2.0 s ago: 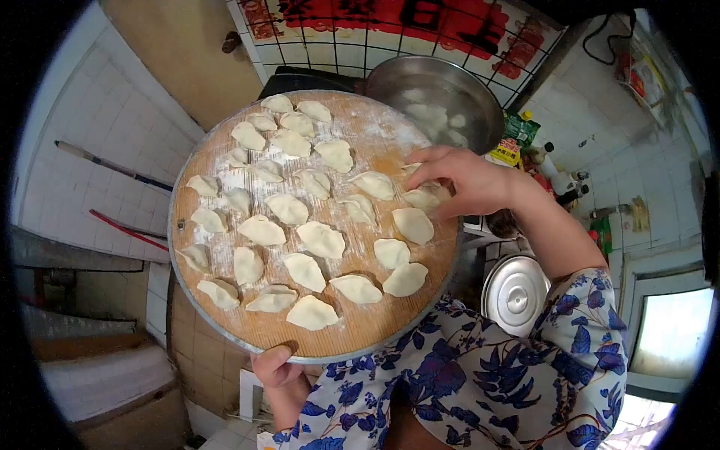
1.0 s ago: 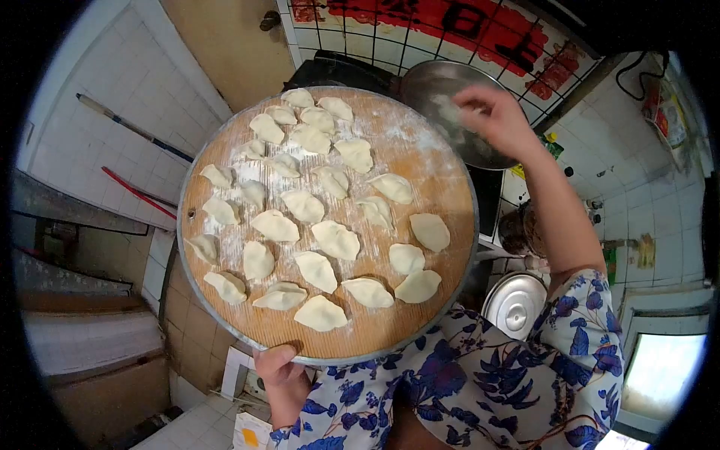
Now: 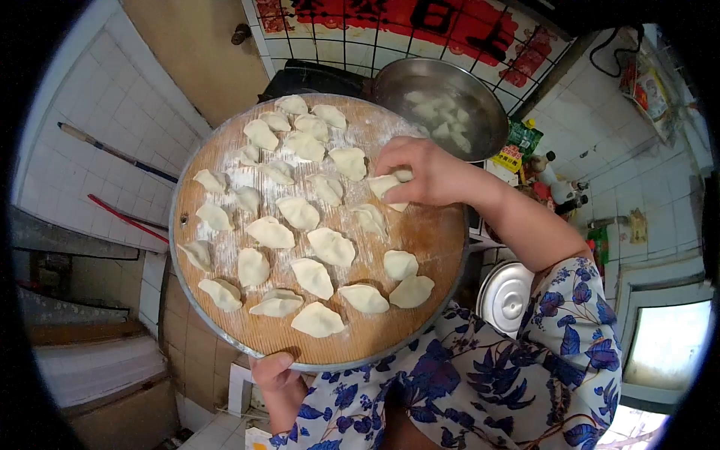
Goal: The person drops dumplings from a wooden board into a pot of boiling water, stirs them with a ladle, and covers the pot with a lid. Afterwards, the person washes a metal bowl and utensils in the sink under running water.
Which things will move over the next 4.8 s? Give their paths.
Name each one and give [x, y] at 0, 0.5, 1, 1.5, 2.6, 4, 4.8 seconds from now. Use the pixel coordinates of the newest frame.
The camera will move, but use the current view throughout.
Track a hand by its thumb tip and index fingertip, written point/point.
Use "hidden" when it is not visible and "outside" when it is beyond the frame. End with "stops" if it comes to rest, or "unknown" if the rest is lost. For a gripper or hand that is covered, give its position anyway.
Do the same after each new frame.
round wooden board: [318, 231] [322, 225] [308, 232] [309, 232] [311, 239] [327, 244] [323, 242]
dumpling: [387, 189] [440, 119] hidden hidden hidden hidden hidden
dumpling: [349, 162] [349, 162] [340, 158] [335, 174] hidden hidden hidden
dumpling: [412, 291] [412, 291] [412, 291] [412, 291] [412, 291] [412, 291] [380, 272]
right hand: [391, 201]/[381, 176] [440, 115]/[443, 112] [339, 170]/[330, 147] [322, 204]/[323, 173] [369, 223]/[354, 202] [446, 266]/[437, 240] [377, 308]/[370, 277]

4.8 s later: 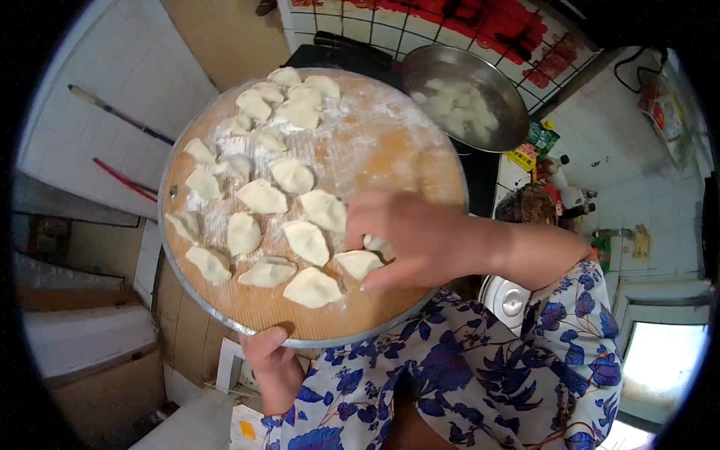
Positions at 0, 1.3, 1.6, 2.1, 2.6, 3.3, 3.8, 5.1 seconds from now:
round wooden board: [313, 207] [279, 223] [284, 220] [306, 207] [293, 207] [303, 205] [303, 203] [312, 203]
dumpling: [323, 210] [323, 221] [318, 168] [425, 97] hidden hidden hidden hidden
dumpling: [291, 174] [291, 174] [290, 180] [411, 76] hidden hidden hidden hidden
dumpling: [299, 114] [299, 114] [299, 114] [299, 114] [299, 114] [399, 65] hidden hidden
dumpling: [323, 87] [323, 87] [323, 87] [323, 87] [323, 87] [323, 87] [323, 87] [482, 91]
left hand: [272, 333]/[264, 276] [263, 348]/[250, 284] [269, 346]/[254, 286] [270, 342]/[254, 282] [261, 346]/[250, 283] [262, 347]/[251, 286] [255, 344]/[251, 285] [263, 343]/[252, 286]
right hand: [371, 279]/[362, 242] [310, 242]/[293, 190] [297, 198]/[288, 162] [406, 85]/[408, 77] [395, 49]/[396, 39] [385, 64]/[388, 60] [446, 54]/[452, 49] [478, 86]/[482, 91]

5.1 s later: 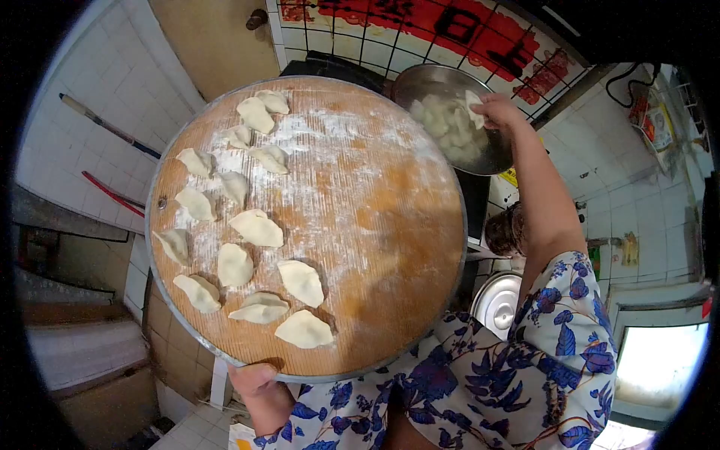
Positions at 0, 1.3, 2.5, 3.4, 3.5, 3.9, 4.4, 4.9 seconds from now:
round wooden board: [306, 228] [282, 239] [275, 239] [275, 242] [267, 246] [253, 256] [302, 231] [280, 246]
dumpling: [255, 115] [319, 93] hidden hidden hidden hidden hidden hidden
dumpling: [269, 159] [269, 159] [281, 150] hidden hidden hidden hidden hidden
dumpling: [195, 162] [195, 162] [195, 162] [195, 162] [195, 162] [203, 177] [460, 115] hidden
dumpling: [233, 188] [233, 188] [233, 188] [233, 188] [233, 188] [230, 185] [464, 130] hidden
left hand: [262, 368]/[247, 310] [254, 373]/[239, 314] [248, 376]/[237, 308] [255, 379]/[238, 318] [252, 382]/[236, 318] [245, 383]/[230, 314] [258, 361]/[243, 302] [255, 372]/[237, 307]
right hand: [471, 105]/[475, 109] [299, 101]/[297, 90] [258, 157]/[238, 142] [342, 92]/[331, 75] [257, 146]/[240, 125] [215, 201]/[184, 178] [458, 123]/[454, 107] [379, 143]/[367, 116]

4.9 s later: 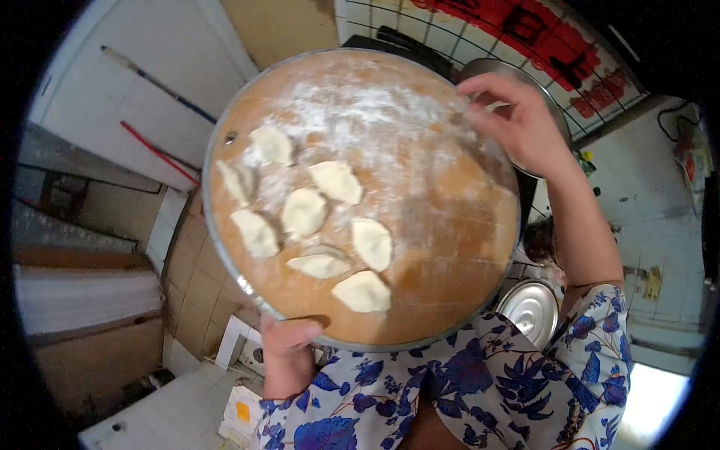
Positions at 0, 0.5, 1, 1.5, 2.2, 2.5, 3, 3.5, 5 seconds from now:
round wooden board: [361, 199] [312, 218] [342, 192] [385, 171] [344, 199] [318, 214] [362, 189] [371, 179] [349, 187]
dumpling: [336, 182] [336, 186] [276, 138] [518, 107] hidden hidden hidden hidden hidden
dumpling: [235, 181] [235, 181] [235, 181] [513, 85] hidden hidden hidden hidden hidden
dumpling: [371, 243] [371, 243] [371, 243] [371, 243] [371, 243] [358, 241] [435, 207] [505, 95] hidden
dumpling: [362, 292] [362, 292] [362, 292] [362, 292] [362, 292] [348, 283] [420, 212] [503, 94] hidden
dumpling: [272, 145] [272, 145] [259, 142] [252, 147] stops
left hand: [314, 328]/[300, 259] [296, 345]/[290, 269] [312, 328]/[303, 261] [307, 303]/[301, 240] [298, 327]/[279, 258] [301, 333]/[293, 256] [306, 318]/[292, 254] [309, 317]/[294, 251] [298, 326]/[278, 251]
right hand: [472, 117]/[465, 91] [318, 199]/[282, 144] [255, 161]/[269, 130] [516, 80]/[510, 77] [472, 102]/[466, 85] [358, 293]/[331, 246] [439, 219]/[436, 192] [509, 78]/[517, 78] [493, 84]/[492, 64]

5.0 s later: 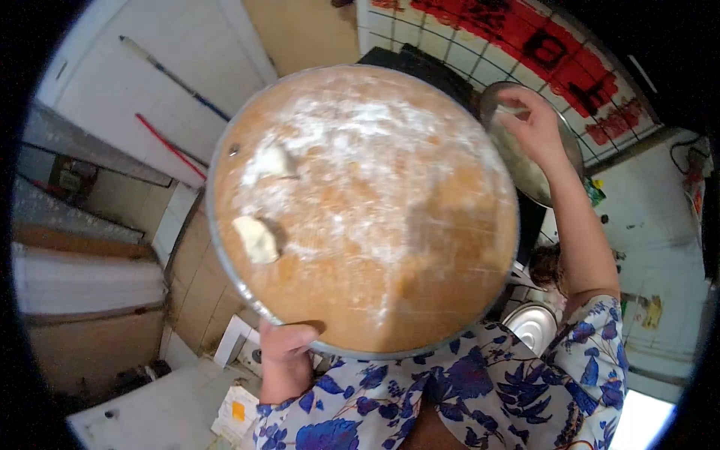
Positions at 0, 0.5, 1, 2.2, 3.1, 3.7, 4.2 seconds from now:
round wooden board: [362, 211] [317, 236] [408, 200] [403, 181] [516, 213] [514, 224] [507, 232]
dumpling: [273, 161] [294, 187] [366, 167] hidden hidden hidden hidden
dumpling: [257, 240] [257, 240] [362, 174] hidden hidden hidden hidden
left hand: [311, 334]/[295, 265] [288, 348]/[294, 275] [326, 315]/[325, 255] [351, 286]/[333, 243] [504, 210]/[504, 209] [508, 201]/[507, 198] [496, 206]/[496, 207]
right hand: [501, 116]/[501, 95] [275, 206]/[237, 191] [401, 168]/[377, 153] [482, 232]/[476, 226] [505, 311]/[502, 315] [515, 325]/[513, 328] [494, 325]/[493, 328]

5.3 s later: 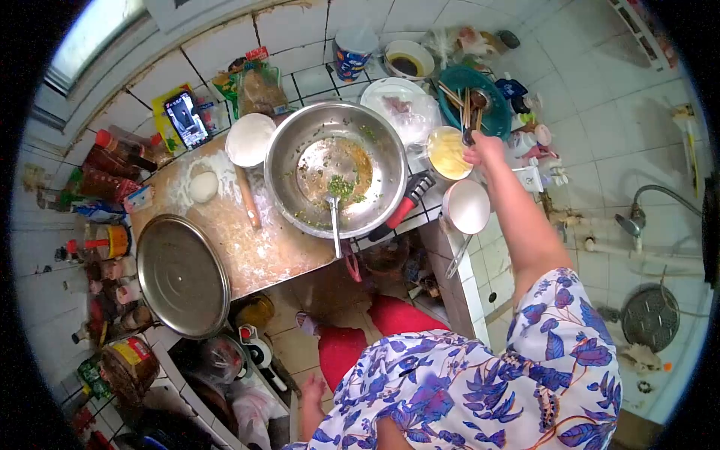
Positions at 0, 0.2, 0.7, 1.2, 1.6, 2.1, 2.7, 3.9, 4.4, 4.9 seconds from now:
metal ladle with dark handle: [469, 116] [471, 111] [482, 106] [487, 107] [489, 87] [263, 382] outside outside hidden outside
left hand: [321, 377]/[314, 373] [318, 386]/[312, 381] [318, 385]/[310, 379] [319, 386]/[309, 380] [322, 392]/[312, 386] [350, 427]/[340, 423] [365, 438]/[363, 435] [367, 426]/[365, 423] [371, 415]/[366, 414] [366, 421]/[362, 419]
right hand: [472, 132]/[472, 141] [465, 124]/[464, 129] [485, 124]/[487, 125] [501, 125]/[501, 126] [504, 107]/[492, 105] [398, 396]/[356, 383] outside outside unknown

